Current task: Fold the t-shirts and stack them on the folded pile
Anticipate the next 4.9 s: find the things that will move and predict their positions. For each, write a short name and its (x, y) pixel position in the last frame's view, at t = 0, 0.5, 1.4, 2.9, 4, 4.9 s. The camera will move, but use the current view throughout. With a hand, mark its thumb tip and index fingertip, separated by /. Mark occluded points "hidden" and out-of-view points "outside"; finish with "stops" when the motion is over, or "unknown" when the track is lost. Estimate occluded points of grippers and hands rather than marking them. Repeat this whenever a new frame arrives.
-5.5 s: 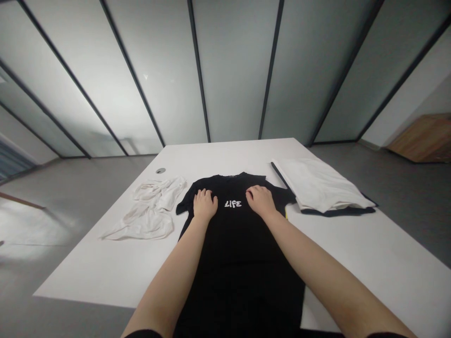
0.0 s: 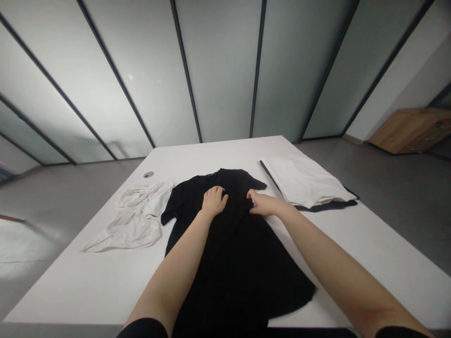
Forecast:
black t-shirt with white LIFE print: (225, 239) (228, 245) (230, 246) stops
left hand: (226, 195)/(224, 192) (238, 207)/(234, 196) (207, 187)/(205, 184) (200, 192)/(193, 187) (220, 195)/(214, 188) (202, 192)/(196, 185)
right hand: (253, 212)/(247, 201) (273, 234)/(267, 226) (238, 189)/(239, 182) (243, 186)/(259, 180) (229, 197)/(232, 187) (236, 192)/(240, 183)

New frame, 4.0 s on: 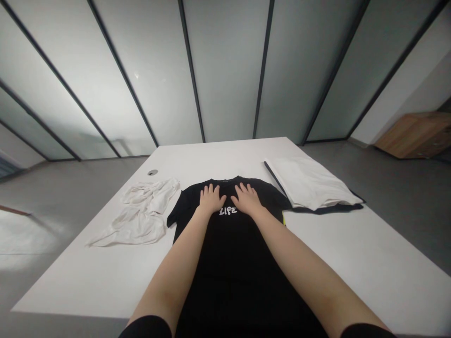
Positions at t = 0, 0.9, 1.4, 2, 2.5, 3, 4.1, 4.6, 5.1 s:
left hand: (223, 194)/(218, 187) (205, 191)/(199, 184) (177, 200)/(176, 193) (176, 193)/(176, 194) (183, 191)/(181, 193) (185, 192)/(178, 192) (195, 190)/(194, 193) (192, 189)/(192, 191) (202, 186)/(199, 188)
right hand: (233, 196)/(235, 186) (239, 192)/(243, 183) stops

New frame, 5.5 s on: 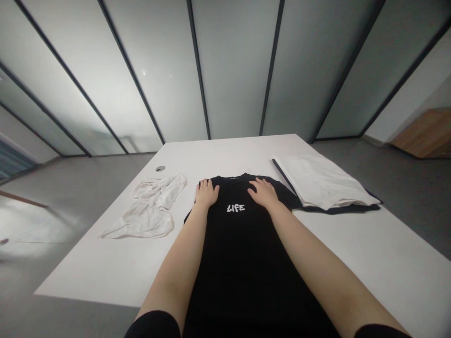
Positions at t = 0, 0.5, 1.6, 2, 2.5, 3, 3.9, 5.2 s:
left hand: (217, 186)/(210, 181) (212, 186)/(205, 181) (219, 193)/(215, 184) (212, 193)/(208, 185) (213, 190)/(208, 185) (223, 191)/(223, 190) (225, 196)/(225, 191) (225, 196)/(225, 192)
right hand: (248, 189)/(249, 182) (247, 180)/(244, 178) (225, 200)/(229, 188) (245, 191)/(247, 183) (274, 191)/(277, 191) (266, 183)/(268, 177) (255, 188)/(257, 182) (248, 189)/(251, 180)

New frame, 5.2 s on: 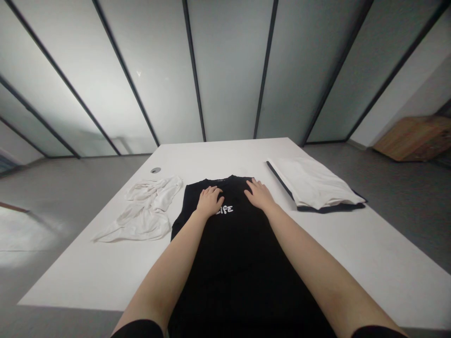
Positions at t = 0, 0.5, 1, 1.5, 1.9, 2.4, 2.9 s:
left hand: (222, 198)/(222, 193) (222, 197)/(221, 190) (206, 189)/(203, 183) (204, 191)/(200, 185) (209, 192)/(205, 185) (207, 189)/(205, 184) (211, 202)/(203, 191)
right hand: (245, 190)/(247, 182) (245, 183)/(253, 177) (242, 184)/(238, 178) (237, 185)/(238, 178) (235, 188)/(236, 180) (238, 183)/(237, 184) (239, 198)/(239, 188)

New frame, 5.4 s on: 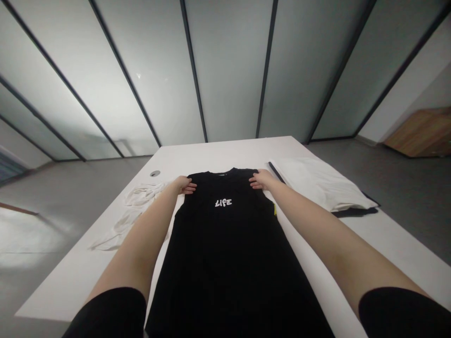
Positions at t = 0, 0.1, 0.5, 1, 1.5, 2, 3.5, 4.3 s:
black t-shirt with white LIFE print: (228, 240) (229, 227) (231, 210) (231, 211) (229, 213) (231, 215) (233, 220) (232, 226)
left hand: (196, 175)/(195, 179) (197, 172)/(195, 173) (211, 183)/(206, 176) (201, 195)/(198, 188) (229, 195)/(225, 188) (218, 210)/(211, 199) (243, 227)/(239, 211) (223, 219)/(220, 209)
right hand: (248, 174)/(248, 174) (250, 169)/(249, 166) (245, 181)/(245, 175) (255, 202)/(256, 191) (238, 200)/(240, 191) (257, 213)/(258, 199) (258, 248)/(250, 240) (259, 278)/(255, 277)

